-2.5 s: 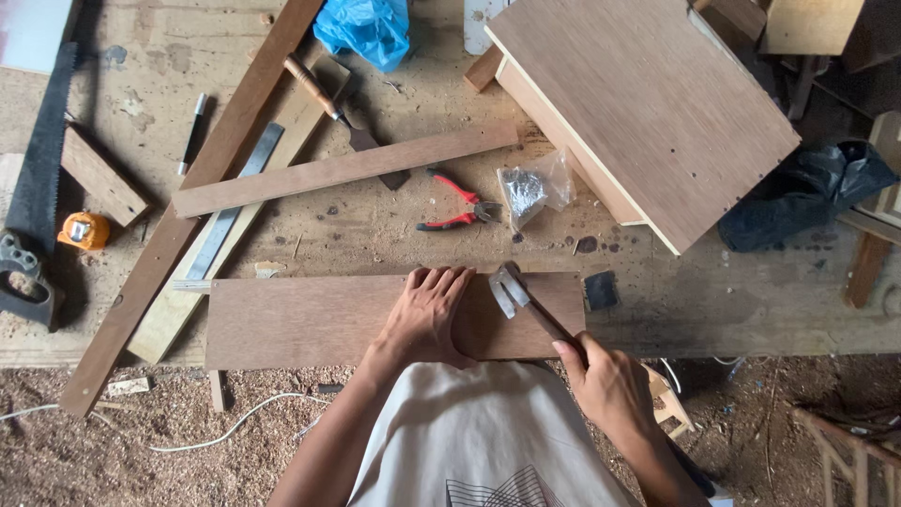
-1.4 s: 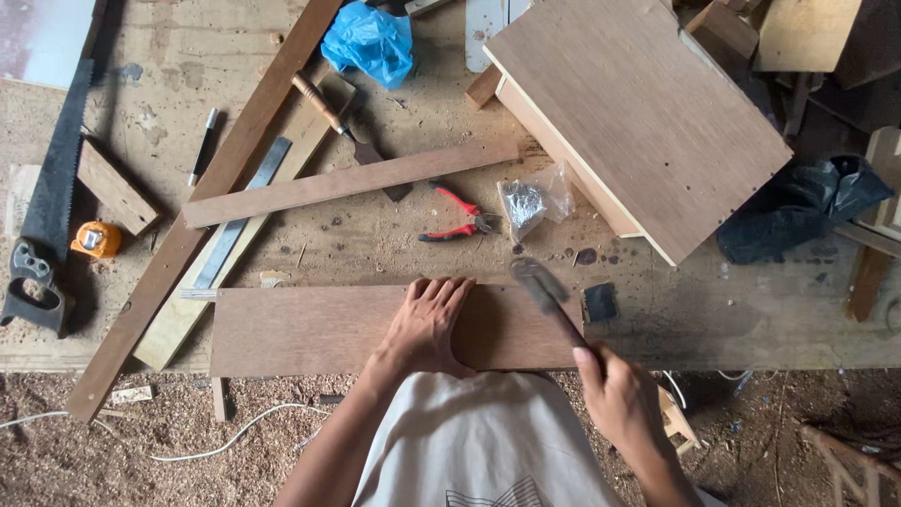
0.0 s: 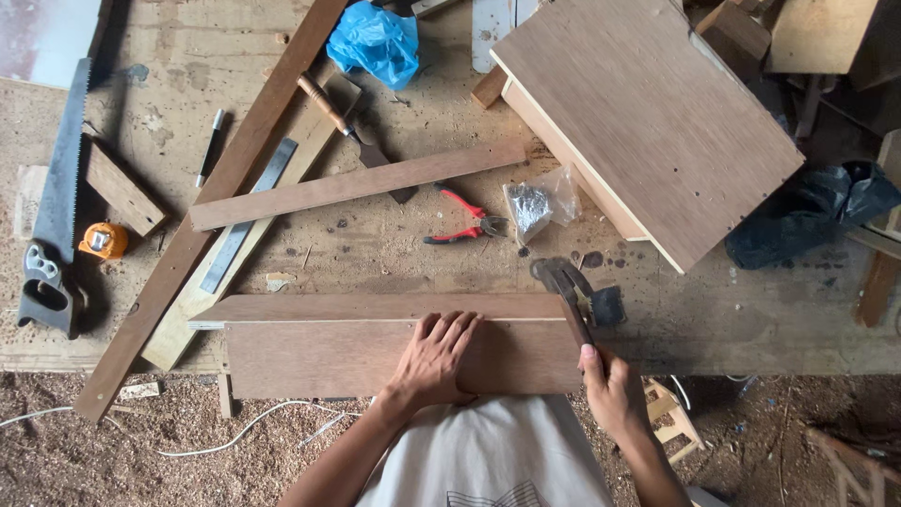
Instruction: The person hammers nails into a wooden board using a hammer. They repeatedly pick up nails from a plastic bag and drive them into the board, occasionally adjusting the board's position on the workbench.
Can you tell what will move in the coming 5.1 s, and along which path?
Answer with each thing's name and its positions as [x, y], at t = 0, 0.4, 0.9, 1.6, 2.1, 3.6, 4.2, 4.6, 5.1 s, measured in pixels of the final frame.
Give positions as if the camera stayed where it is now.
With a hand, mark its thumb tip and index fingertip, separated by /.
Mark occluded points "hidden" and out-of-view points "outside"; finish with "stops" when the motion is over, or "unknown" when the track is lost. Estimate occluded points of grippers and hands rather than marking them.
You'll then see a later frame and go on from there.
claw hammer with wooden handle: [583, 338] [569, 343] [543, 339] [516, 314] [556, 318] [646, 345] [642, 344] [633, 346] [592, 338]
long joined plywood boards: [403, 345] [404, 344] [403, 344] [401, 345] [396, 340] [482, 347] [514, 329] [512, 341] [524, 322]
left hand: [475, 401]/[477, 314] [473, 401]/[478, 316] [477, 401]/[476, 310] [477, 398]/[476, 309] [476, 386]/[474, 289] [557, 387]/[580, 290] [499, 374]/[499, 291] [454, 388]/[455, 289] [475, 365]/[475, 285]
right hand: [587, 349]/[581, 373] [577, 356]/[576, 380] [538, 345]/[546, 346] [510, 331]/[521, 331] [555, 330]/[550, 342] [643, 357]/[640, 368] [640, 352]/[640, 357] [629, 355]/[625, 362] [585, 340]/[593, 347]

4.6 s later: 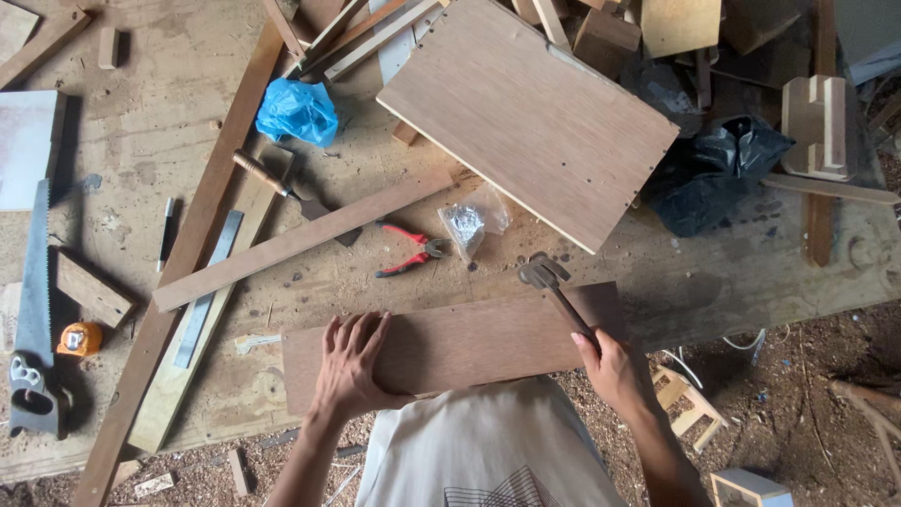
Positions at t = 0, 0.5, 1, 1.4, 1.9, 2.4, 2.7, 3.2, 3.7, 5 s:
claw hammer with wooden handle: [583, 330] [536, 328] [508, 327] [514, 318] [532, 322] [545, 325] [547, 332] [523, 319] [497, 304] [399, 271]
long joined plywood boards: [453, 346] [462, 326] [460, 314] stops
left hand: [407, 404]/[388, 308] [426, 377]/[407, 300] [432, 363]/[421, 317] [434, 339]/[423, 312] [424, 338]/[412, 303] [423, 337]/[413, 303] [423, 335]/[413, 303] [431, 320]/[399, 280] [415, 284]/[400, 271] [308, 267]/[305, 272]
right hand: [580, 339]/[581, 347] [524, 332]/[538, 337] [495, 330]/[507, 332] [503, 320]/[512, 325] [526, 328]/[535, 345] [533, 327]/[546, 328] [532, 333]/[548, 344] [494, 315]/[510, 315] [471, 309]/[483, 288] [481, 229]/[476, 216]

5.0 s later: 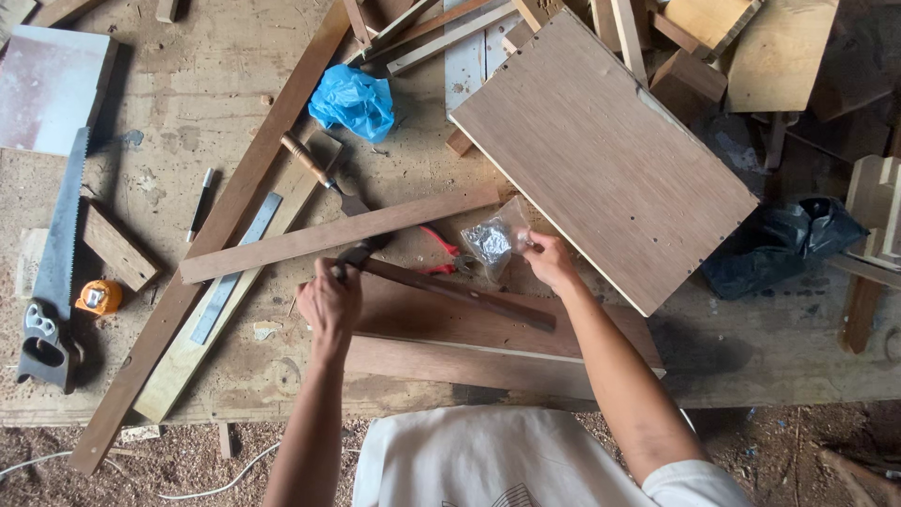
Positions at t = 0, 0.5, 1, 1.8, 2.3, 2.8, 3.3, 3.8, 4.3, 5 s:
claw hammer with wooden handle: [434, 286] [429, 263] [422, 237] [437, 277] stops
long joined plywood boards: [486, 338] [486, 338] [486, 338] [486, 338] [490, 353] [507, 373] [502, 374] [507, 375] stops
small metal nail: hidden hidden [530, 245] [469, 306] [447, 317] [423, 330] [398, 342] [391, 343] stops
left hand: [340, 268]/[337, 271] [335, 272]/[323, 268] [332, 272]/[323, 277] [318, 302]/[309, 300] [355, 340]/[357, 365] [354, 365]/[364, 354] [353, 373]/[350, 376] [360, 368]/[348, 382] stops
right hand: [520, 250]/[517, 235] [500, 245]/[499, 249] [533, 246]/[533, 242] [476, 315]/[477, 310] [415, 361]/[408, 355] [403, 359]/[400, 354] [402, 347]/[401, 327] [397, 346]/[392, 330] [392, 348]/[390, 329] [393, 349]/[391, 344]

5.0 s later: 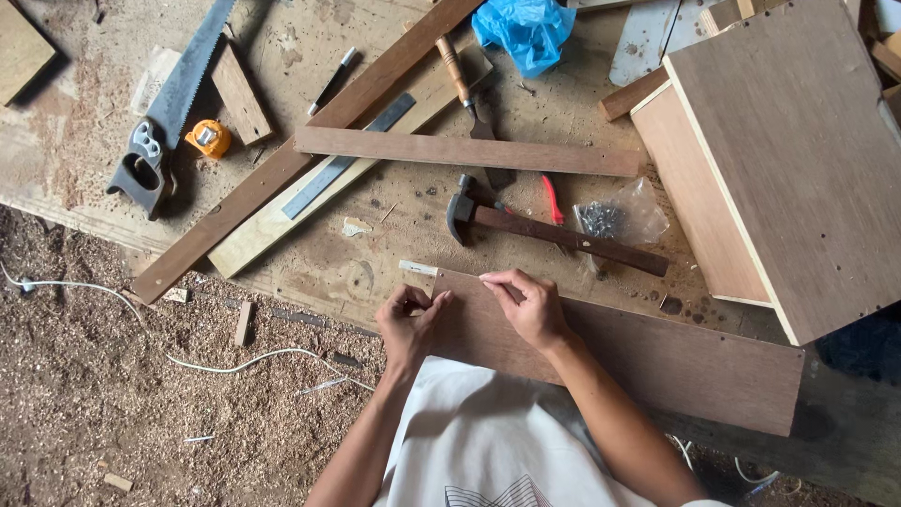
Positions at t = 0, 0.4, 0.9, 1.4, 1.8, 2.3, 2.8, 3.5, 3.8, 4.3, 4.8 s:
left hand: [444, 295]/[430, 304] [445, 295]/[427, 308] [451, 293]/[439, 296] [449, 293]/[437, 295] [449, 293]/[436, 296] [476, 306]/[469, 285] [478, 294]/[480, 280] [453, 304]/[450, 292] [432, 283]/[433, 272] [442, 280]/[442, 269] [442, 278]/[443, 269]
right hand: [489, 287]/[490, 280] [486, 289]/[488, 283] [486, 288]/[490, 281] [489, 284]/[489, 275] [490, 285]/[491, 277] [489, 286]/[490, 280] [519, 274]/[508, 252] [482, 285]/[483, 273] stops

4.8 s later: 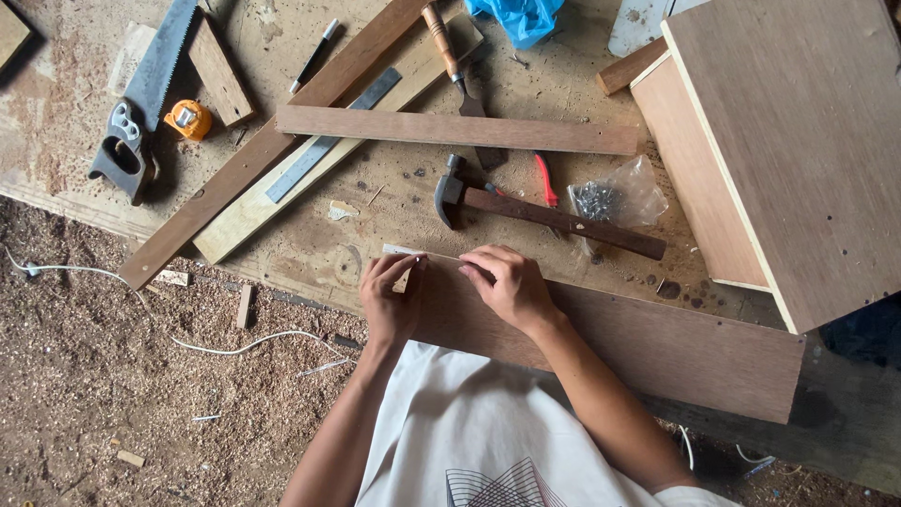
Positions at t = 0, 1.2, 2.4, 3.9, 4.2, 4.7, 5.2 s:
small metal nail: hidden hidden [435, 259] [437, 260] [442, 260] [456, 263] [461, 264]
left hand: [421, 265]/[422, 255] [419, 280]/[431, 259] [411, 259]/[410, 241] stops
right hand: [463, 268]/[466, 257] [438, 272]/[438, 257] [437, 262]/[448, 263] [438, 260]/[452, 267] [448, 262]/[460, 267] [462, 264]/[476, 271] [470, 265]/[479, 272]

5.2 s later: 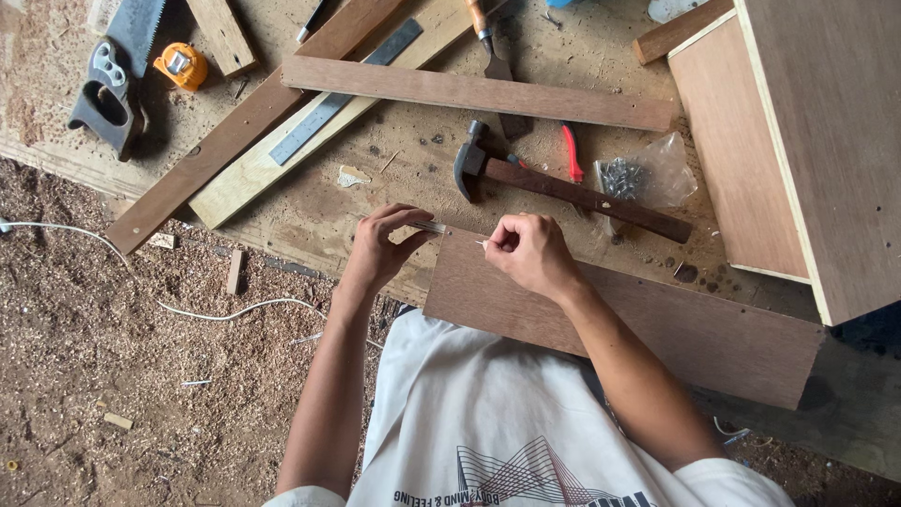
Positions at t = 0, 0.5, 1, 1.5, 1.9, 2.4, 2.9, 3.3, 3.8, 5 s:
small metal nail: [481, 242] [492, 246] [505, 249] [512, 250] [516, 250] [513, 245] [503, 244] [503, 245] hidden hidden
left hand: [434, 235]/[433, 218] [432, 232]/[433, 217] [431, 232]/[431, 217] [432, 233]/[431, 218] [431, 232]/[432, 217] [432, 231]/[431, 216] [432, 232]/[432, 217] [433, 232]/[432, 217] [432, 232]/[431, 217] [452, 274]/[462, 230]
right hand: [490, 244]/[500, 252] [500, 247]/[511, 253] [513, 251]/[525, 258] [519, 252]/[530, 257] [523, 255]/[533, 261] [518, 247]/[525, 251] [507, 244]/[513, 248] [509, 247]/[515, 250] [500, 238]/[508, 242] [498, 250]/[501, 244]

